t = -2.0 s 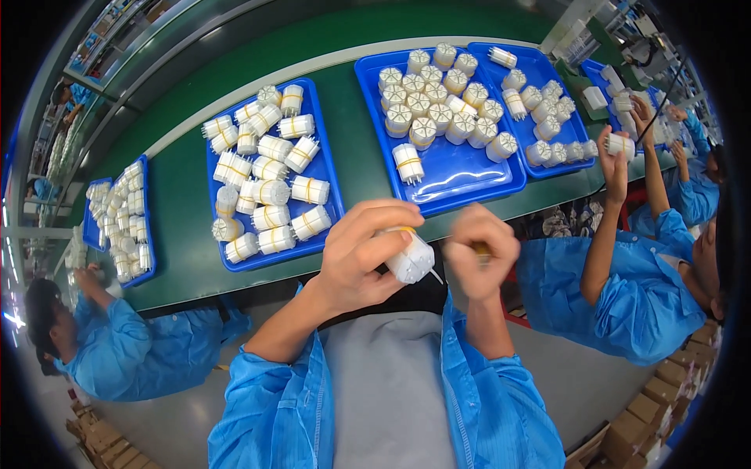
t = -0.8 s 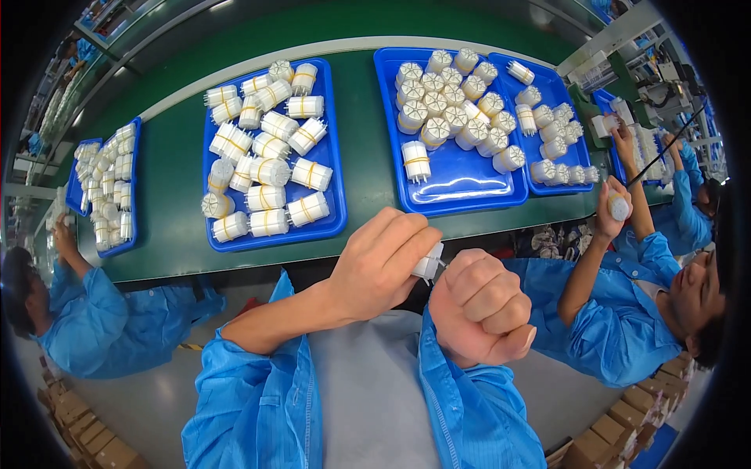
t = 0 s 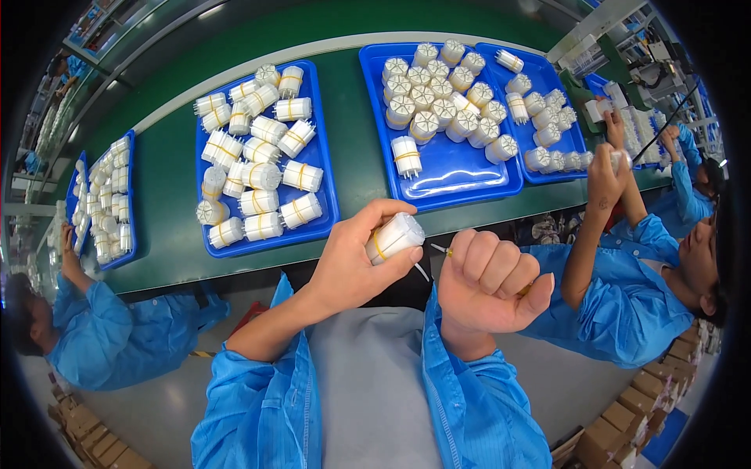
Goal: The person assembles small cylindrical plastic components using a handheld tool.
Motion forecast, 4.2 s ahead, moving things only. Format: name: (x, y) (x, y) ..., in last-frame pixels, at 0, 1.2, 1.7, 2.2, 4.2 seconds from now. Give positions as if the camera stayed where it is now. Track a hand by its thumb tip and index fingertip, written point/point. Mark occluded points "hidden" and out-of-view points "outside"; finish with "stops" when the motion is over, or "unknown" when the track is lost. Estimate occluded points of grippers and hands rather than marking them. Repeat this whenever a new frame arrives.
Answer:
left hand: (417, 254)/(412, 211) (413, 261)/(421, 217) (408, 267)/(424, 223) (407, 266)/(422, 223) (369, 248)/(395, 205)
right hand: (555, 277)/(504, 294) (537, 264)/(492, 285) (532, 283)/(481, 294) (537, 291)/(487, 299) unknown

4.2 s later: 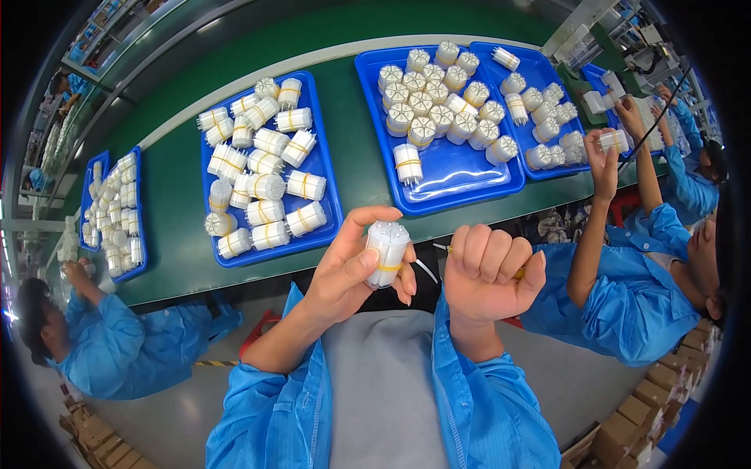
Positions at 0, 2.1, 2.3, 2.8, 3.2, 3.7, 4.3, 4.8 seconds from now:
yellow-handled hand tool: hidden (415, 240) (434, 224) (440, 186) (419, 170) (413, 234) (423, 262) (450, 259)
white banded cylindrical component: (385, 253) (352, 258) (335, 233) (306, 158) (305, 163) stops
white banded cylindrical component: (407, 163) (407, 163) (407, 163) (407, 163) (406, 160) (374, 217) (379, 259) (375, 246)
left hand: (370, 253)/(396, 210) (382, 270)/(372, 242) (351, 250)/(338, 212) (309, 171)/(305, 144) (312, 170)/(314, 143) (387, 230)/(378, 185) (403, 262)/(397, 229) (381, 241)/(396, 239)

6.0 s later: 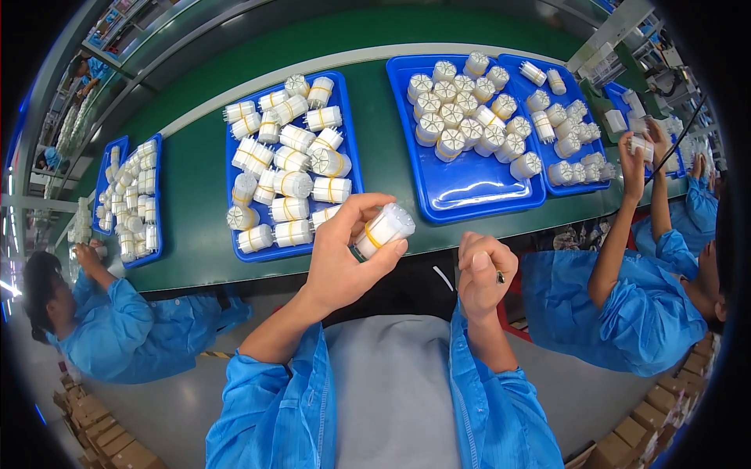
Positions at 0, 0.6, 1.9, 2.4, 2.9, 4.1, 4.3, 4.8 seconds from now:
yellow-handled hand tool: (495, 274) (494, 273) (426, 266) (429, 267) (411, 254) (475, 180) (458, 157) (488, 220)
white banded cylindrical component: (384, 231) (389, 236) (382, 267) (386, 270) (384, 259) (252, 111) stops
white banded cylindrical component: (449, 144) (449, 144) (449, 144) (449, 144) (449, 144) (449, 144) (453, 146) (442, 229)
left hand: (403, 244)/(390, 204) (371, 222)/(407, 208) (403, 275)/(400, 247) (401, 269)/(399, 248) (396, 258)/(393, 238) (264, 116)/(251, 100) (265, 106)/(247, 82) (433, 247)/(448, 199)
right hand: (474, 255)/(466, 266) (473, 253)/(466, 268) (424, 263)/(430, 264) (408, 267)/(416, 269) (399, 253)/(410, 258) (454, 174)/(465, 166) (447, 153)/(464, 131) (462, 220)/(450, 185)

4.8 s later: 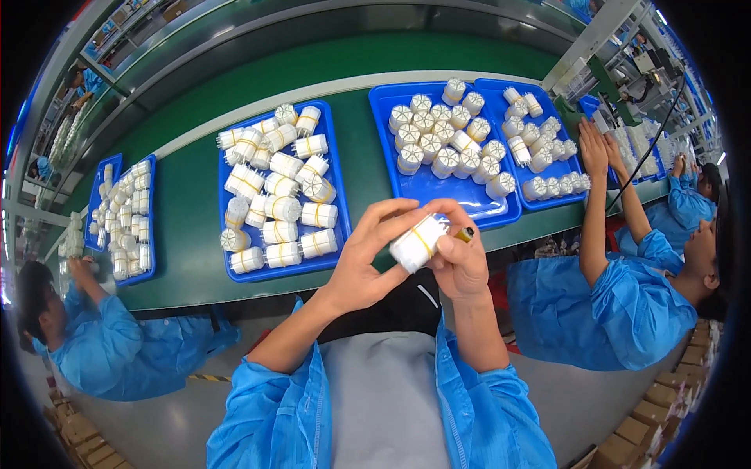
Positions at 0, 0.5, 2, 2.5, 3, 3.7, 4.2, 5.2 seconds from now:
yellow-handled hand tool: (464, 234) (446, 238) (443, 248) (442, 249) (440, 248) (462, 252) (474, 225) (522, 225)
white banded cylindrical component: (419, 243) (421, 270) (373, 242) (381, 247) (378, 261) (240, 237) (241, 232) (251, 237)
white banded cylindrical component: (500, 185) (500, 185) (500, 185) (500, 185) (500, 185) (500, 185) (500, 185) (484, 212)
left hand: (414, 263)/(425, 217) (423, 269)/(435, 257) (361, 230)/(392, 217) (366, 235)/(396, 215) (365, 265)/(390, 221) (251, 241)/(233, 217) (249, 242)/(248, 218) (319, 269)/(290, 224)
right hand: (439, 235)/(428, 204) (431, 237)/(399, 225) (442, 222)/(428, 244) (440, 224)/(428, 243) (438, 223)/(427, 243) (462, 226)/(453, 245) (448, 211)/(447, 217) (502, 210)/(502, 202)

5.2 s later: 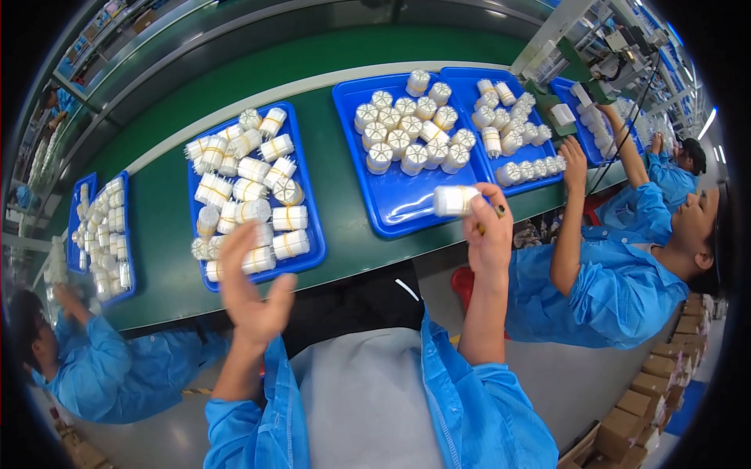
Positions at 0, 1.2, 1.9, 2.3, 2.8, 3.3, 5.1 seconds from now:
yellow-handled hand tool: (496, 211) (454, 260) (442, 265) (453, 255) (429, 262) (462, 249) (450, 259)
white banded cylindrical component: (456, 200) (369, 269) (371, 273) (365, 263) (363, 270) (347, 258) (344, 265)
left hand: (290, 273)/(258, 230) (377, 273)/(393, 249) (391, 292)/(394, 270) (384, 277)/(384, 249) (381, 283)/(375, 252) (340, 255)/(355, 228) (351, 273)/(348, 245)
right hand: (474, 197)/(474, 189) (520, 235)/(471, 275) (496, 240)/(453, 276) (507, 226)/(465, 266) (485, 231)/(445, 272) (513, 218)/(477, 256) (499, 229)/(466, 270)

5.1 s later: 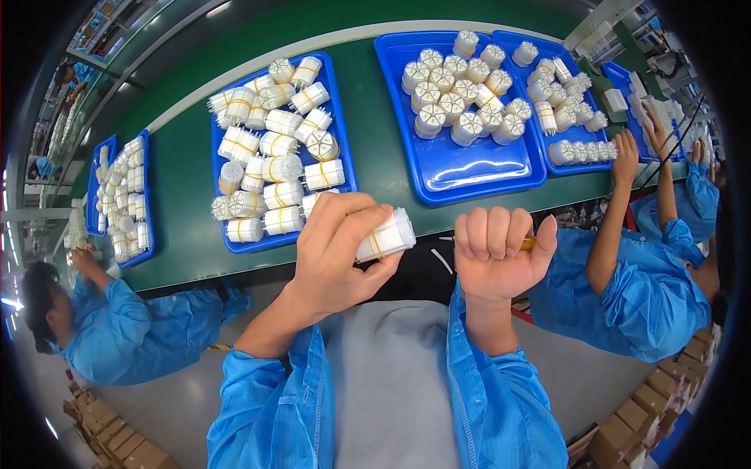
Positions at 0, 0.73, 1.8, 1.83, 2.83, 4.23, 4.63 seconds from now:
yellow-handled hand tool: (500, 242) (497, 241) (417, 255) (417, 254) (416, 236) (418, 235) (410, 246)
white banded cylindrical component: (384, 236) (372, 245) (365, 267) (365, 266) (360, 249) (360, 252) (363, 260)
left hand: (389, 244)/(391, 214) (365, 248)/(380, 215) (384, 271)/(382, 246) (385, 272)/(382, 246) (385, 263)/(381, 227) (387, 272)/(379, 238) (387, 273)/(378, 251)
right hand: (556, 217)/(515, 255) (552, 215)/(513, 254) (398, 263)/(409, 258) (399, 263)/(408, 257) (397, 244)/(405, 240) (393, 243)/(401, 238) (391, 251)/(401, 252)

